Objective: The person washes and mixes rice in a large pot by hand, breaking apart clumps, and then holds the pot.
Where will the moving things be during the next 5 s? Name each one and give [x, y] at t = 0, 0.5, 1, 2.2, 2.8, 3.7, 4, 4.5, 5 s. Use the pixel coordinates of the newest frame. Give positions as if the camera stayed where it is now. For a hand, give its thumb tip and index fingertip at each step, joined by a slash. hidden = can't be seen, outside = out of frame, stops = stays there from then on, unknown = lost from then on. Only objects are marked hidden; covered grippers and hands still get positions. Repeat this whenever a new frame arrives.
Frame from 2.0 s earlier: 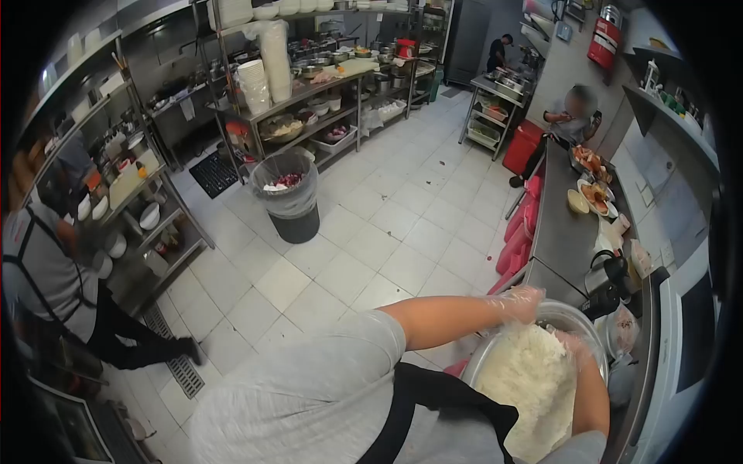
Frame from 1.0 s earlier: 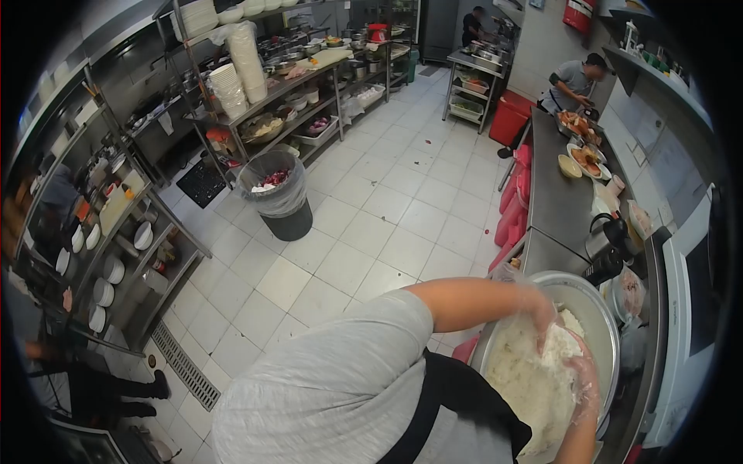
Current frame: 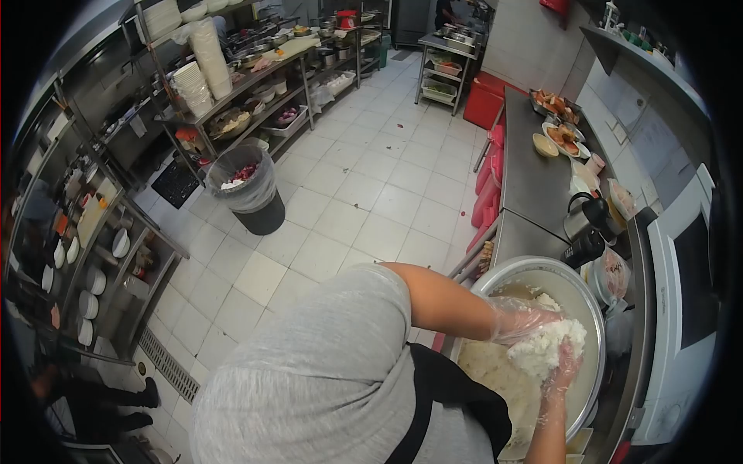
white cooked rice: [522, 362] [523, 366] [512, 380] [519, 382] [521, 382] [509, 371] [521, 370] [509, 365] [517, 359]
left hand: [548, 330]/[570, 328] [550, 315]/[550, 328] [550, 324]/[568, 305] [565, 341]/[582, 321] [543, 344]/[559, 336] [551, 330]/[564, 317] [559, 321]/[569, 304] [523, 348]/[522, 339] [568, 315]/[575, 307]
right hand: [562, 347]/[569, 336] [529, 353]/[549, 335] [579, 329]/[583, 320] [570, 351]/[578, 335] [576, 357]/[585, 335] [566, 306]/[558, 299] [564, 315]/[560, 311] [508, 366]/[530, 333] [567, 333]/[582, 314]

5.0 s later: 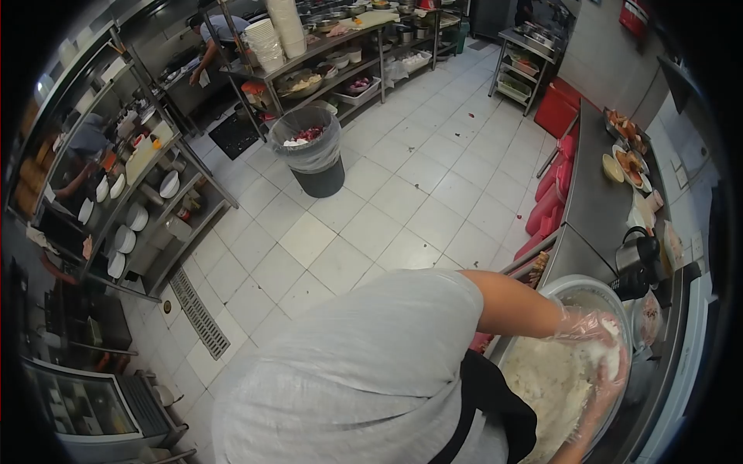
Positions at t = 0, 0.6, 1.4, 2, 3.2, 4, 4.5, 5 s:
white cooked rice: [551, 374] [546, 373] [545, 380] [546, 390] [557, 390] [548, 398] [566, 398] [545, 393]
left hand: [609, 342]/[616, 335] [606, 340]/[604, 343] [596, 366]/[607, 361] [539, 352]/[573, 343] [523, 370]/[565, 369] [593, 361]/[608, 356] [613, 356]/[624, 355] [563, 373]/[578, 371]
right hand: [603, 360]/[619, 345] [592, 361]/[601, 352] [599, 359]/[617, 344] [577, 386]/[584, 374] [549, 416]/[576, 397] [594, 379]/[607, 369] [619, 392]/[627, 379] [600, 387]/[608, 385]

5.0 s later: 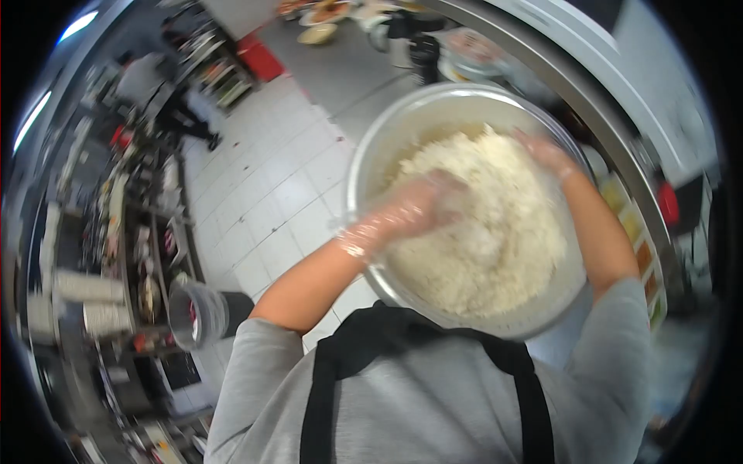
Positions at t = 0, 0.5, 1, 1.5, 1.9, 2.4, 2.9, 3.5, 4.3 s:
white cooked rice: [485, 226] [481, 223] [461, 238] [462, 239] [460, 246] [456, 231] [462, 240] [465, 229] [465, 242]
left hand: [457, 215]/[467, 191] [458, 215]/[458, 171] [467, 210]/[462, 138] [444, 254]/[477, 194] [464, 203]/[464, 145] [449, 151]/[458, 149] [464, 154]/[472, 147] [433, 259]/[455, 205] [459, 140]/[465, 144]
right hand: [520, 143]/[525, 128] [507, 122]/[500, 138] [477, 220]/[479, 165] [507, 265]/[487, 202] [484, 216]/[478, 167] [473, 198]/[476, 179] [467, 165]/[464, 135] [476, 234]/[476, 195] [468, 192]/[478, 172]

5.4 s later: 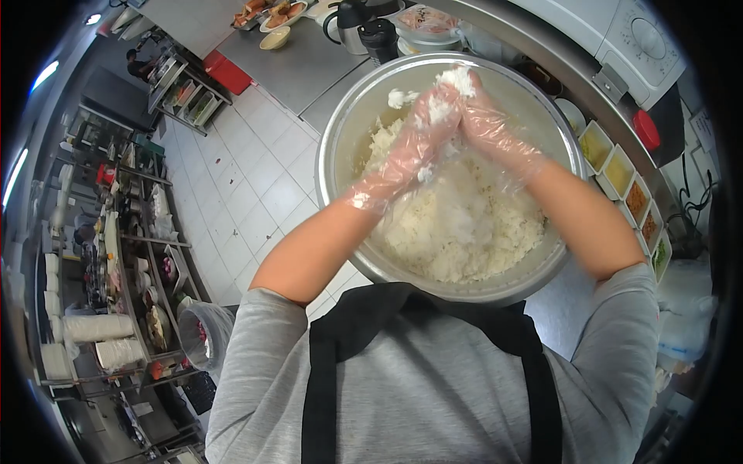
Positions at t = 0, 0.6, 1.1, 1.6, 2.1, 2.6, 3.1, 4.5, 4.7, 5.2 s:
white cooked rice: [459, 209] [454, 194] [448, 202] [450, 199] [452, 200] [449, 199] [456, 199] [454, 208] [455, 209] [449, 190]
left hand: [454, 104]/[450, 98] [415, 177]/[405, 119] [420, 200]/[408, 129] [435, 127]/[430, 97] [418, 203]/[440, 149] [445, 154]/[435, 109] [445, 106]/[419, 79] [417, 101]/[431, 107] [419, 114]/[419, 108] [408, 239]/[411, 162]
right hand: [437, 93]/[443, 75] [462, 109]/[456, 98] [422, 159]/[418, 134] [478, 126]/[462, 94] [531, 196]/[498, 153] [445, 135]/[440, 111] [458, 71]/[456, 68] [417, 124]/[402, 96] [426, 121]/[419, 94] [485, 253]/[480, 185]

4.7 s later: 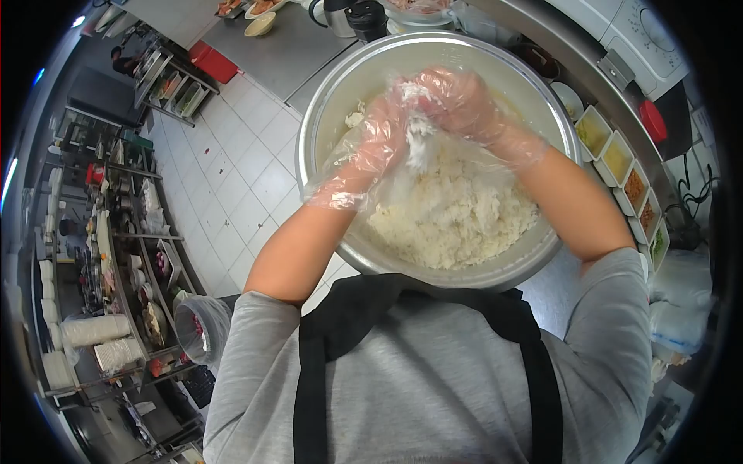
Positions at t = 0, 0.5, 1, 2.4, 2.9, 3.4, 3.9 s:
white cooked rice: [447, 195] [440, 174] [440, 186] [442, 184] [446, 182] [444, 178] [432, 173]
left hand: [407, 95]/[407, 89] [398, 227]/[400, 146] [428, 126]/[423, 91] [424, 123]/[412, 86] [422, 144]/[423, 103] [385, 192]/[406, 151] [330, 173]/[339, 160]
right hand: [415, 103]/[407, 74] [479, 241]/[474, 169] [438, 103]/[425, 72] [444, 103]/[434, 69] [473, 89]/[461, 64] [455, 101]/[458, 93] [390, 98]/[403, 105]

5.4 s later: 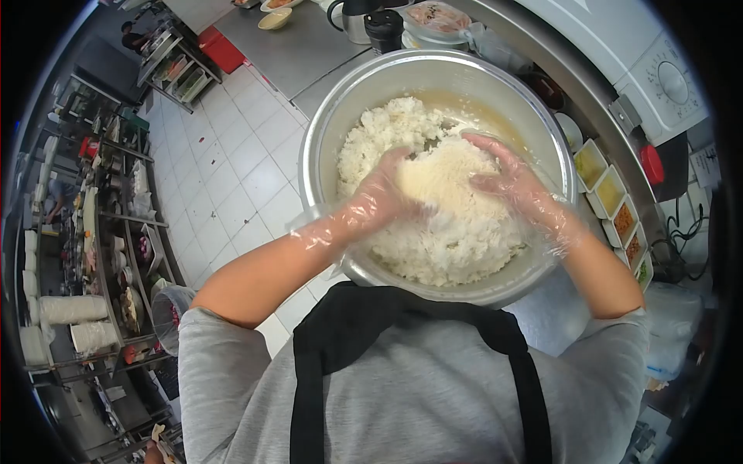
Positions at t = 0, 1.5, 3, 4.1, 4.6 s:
white cooked rice: [441, 197] [433, 206] [437, 215] [443, 213] [431, 213]
left hand: [435, 207]/[412, 154] [389, 104]/[407, 113] [398, 89]/[424, 98] [446, 152]/[453, 130] [402, 145]/[423, 135]
right hand: [467, 183]/[465, 139] [398, 108]/[402, 82] [428, 120]/[424, 105] [482, 127]/[476, 109] [460, 255]/[461, 213]

